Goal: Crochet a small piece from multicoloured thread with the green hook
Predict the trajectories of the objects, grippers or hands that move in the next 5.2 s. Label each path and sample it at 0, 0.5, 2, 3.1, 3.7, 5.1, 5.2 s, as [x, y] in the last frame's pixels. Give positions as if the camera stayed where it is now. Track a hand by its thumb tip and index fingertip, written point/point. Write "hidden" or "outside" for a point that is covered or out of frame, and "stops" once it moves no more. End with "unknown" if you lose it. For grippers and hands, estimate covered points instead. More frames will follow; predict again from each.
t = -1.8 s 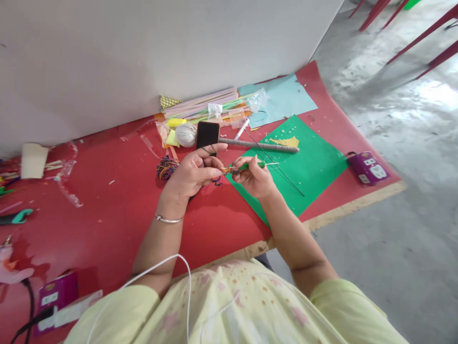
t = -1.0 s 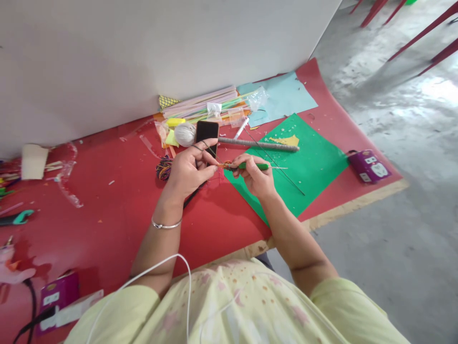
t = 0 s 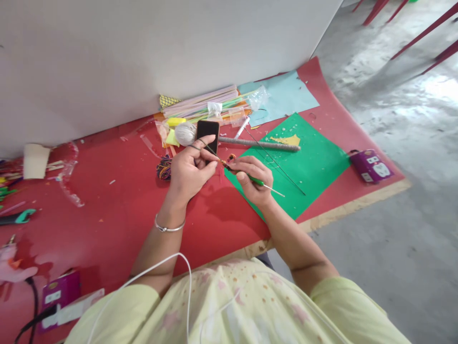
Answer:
green crochet hook: [253, 179] [248, 178] [250, 174] [248, 164] stops
left hand: [216, 163]/[215, 139] [218, 161]/[212, 136] [213, 168]/[218, 148] [222, 166]/[220, 146] [228, 161]/[222, 142] stops
right hand: [236, 175]/[228, 168] [233, 177]/[226, 167] [236, 176]/[226, 166] [252, 156]/[236, 161] [243, 153]/[237, 154] [249, 156]/[236, 160] [250, 156]/[236, 159]

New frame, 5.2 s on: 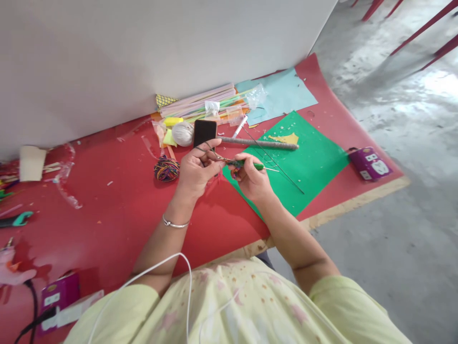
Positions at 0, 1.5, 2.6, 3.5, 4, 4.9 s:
green crochet hook: [248, 164] [244, 168] [241, 174] [242, 172] [241, 174] [239, 175]
small multicoloured crochet piece: [225, 163] [224, 169] [228, 168] [215, 172] [214, 167] [214, 168]
left hand: [228, 163]/[220, 141] [222, 162]/[217, 140] [228, 158]/[208, 129] [218, 163]/[216, 139] [211, 162]/[211, 140] [214, 161]/[211, 141]
right hand: [247, 155]/[233, 159] [226, 167]/[228, 161] [233, 170]/[225, 173] [233, 177]/[223, 165] [229, 183]/[222, 162] [225, 184]/[221, 163]

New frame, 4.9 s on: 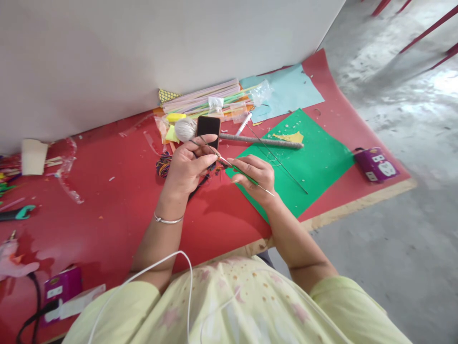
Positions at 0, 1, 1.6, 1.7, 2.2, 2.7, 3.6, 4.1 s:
green crochet hook: [243, 174] [240, 178] [243, 179] [244, 179] [241, 181] [240, 178] [237, 180] [238, 183]
left hand: [218, 158]/[216, 138] [215, 157]/[213, 140] [215, 158]/[213, 141] [217, 158]/[214, 140] [213, 159]/[214, 142] [217, 158]/[216, 143] [217, 158]/[215, 142] [213, 161]/[215, 147]

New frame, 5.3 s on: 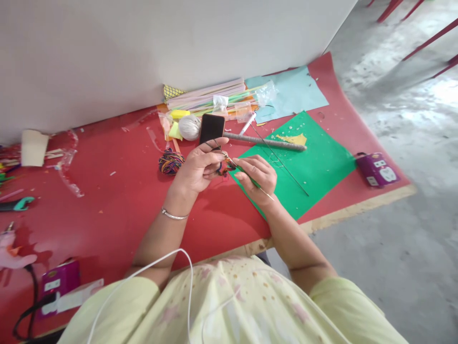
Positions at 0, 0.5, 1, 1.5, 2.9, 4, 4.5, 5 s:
left hand: [226, 158]/[228, 142] [219, 158]/[221, 142] [220, 163]/[226, 148] [223, 163]/[224, 143] [219, 165]/[225, 150] [225, 160]/[221, 140] [228, 158]/[224, 143] [229, 161]/[227, 144]
right hand: [233, 176]/[230, 161] [231, 178]/[228, 162] [236, 175]/[230, 169] [239, 175]/[230, 165] [239, 175]/[226, 170] [239, 173]/[229, 162] stops

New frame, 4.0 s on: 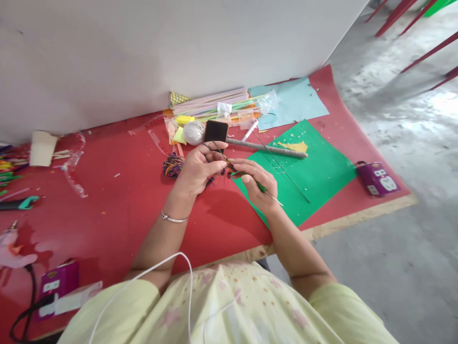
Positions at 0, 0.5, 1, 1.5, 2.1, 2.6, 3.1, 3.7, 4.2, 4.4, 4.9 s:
green crochet hook: [253, 181] [252, 187] [254, 190] [253, 191] [258, 191] [259, 189] [262, 186] [259, 190] [261, 188] [263, 185] [266, 181]
small multicoloured crochet piece: [229, 169] [229, 175] [230, 171] [229, 171] [234, 170] [241, 171] [236, 168] [233, 168] stops
left hand: [228, 165]/[225, 146] [231, 163]/[227, 149] [232, 167]/[230, 150] [231, 165]/[229, 152] [236, 167]/[232, 150] [247, 165]/[232, 140] [238, 167]/[236, 145] [235, 163]/[229, 144] [230, 166]/[227, 146] stops
right hand: [241, 179]/[232, 168] [232, 188]/[231, 169] [236, 180]/[232, 171] [236, 181]/[232, 171] [239, 179]/[236, 169] [240, 176]/[241, 165] [239, 183]/[241, 167] [237, 181]/[236, 169] [237, 184]/[233, 173] [238, 183]/[235, 173] [243, 179]/[237, 171]

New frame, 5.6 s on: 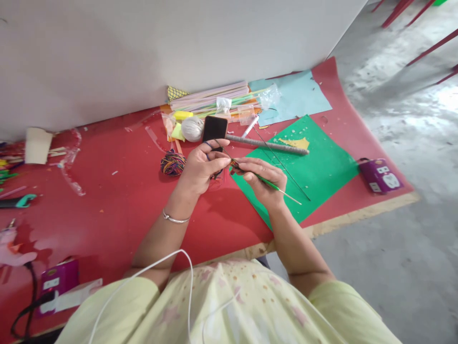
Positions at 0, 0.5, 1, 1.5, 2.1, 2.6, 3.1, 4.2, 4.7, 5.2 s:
green crochet hook: [266, 181] [268, 177] [269, 174] [269, 171] [270, 173] [268, 176] stops
left hand: [232, 161]/[227, 144] [230, 160]/[226, 146] [233, 160]/[229, 148] [231, 159]/[228, 147] [232, 158]/[229, 148] [232, 159]/[229, 148] [233, 159]/[230, 148] [234, 159]/[231, 156] [235, 160]/[232, 157] [238, 161]/[234, 144]
right hand: [241, 178]/[238, 167] [246, 173]/[241, 164] [250, 168]/[243, 163] [253, 163]/[244, 163] [251, 165]/[243, 164] [247, 167]/[240, 165] [248, 168]/[241, 164] [248, 164]/[241, 163] [247, 166]/[241, 162] [249, 168]/[240, 162]

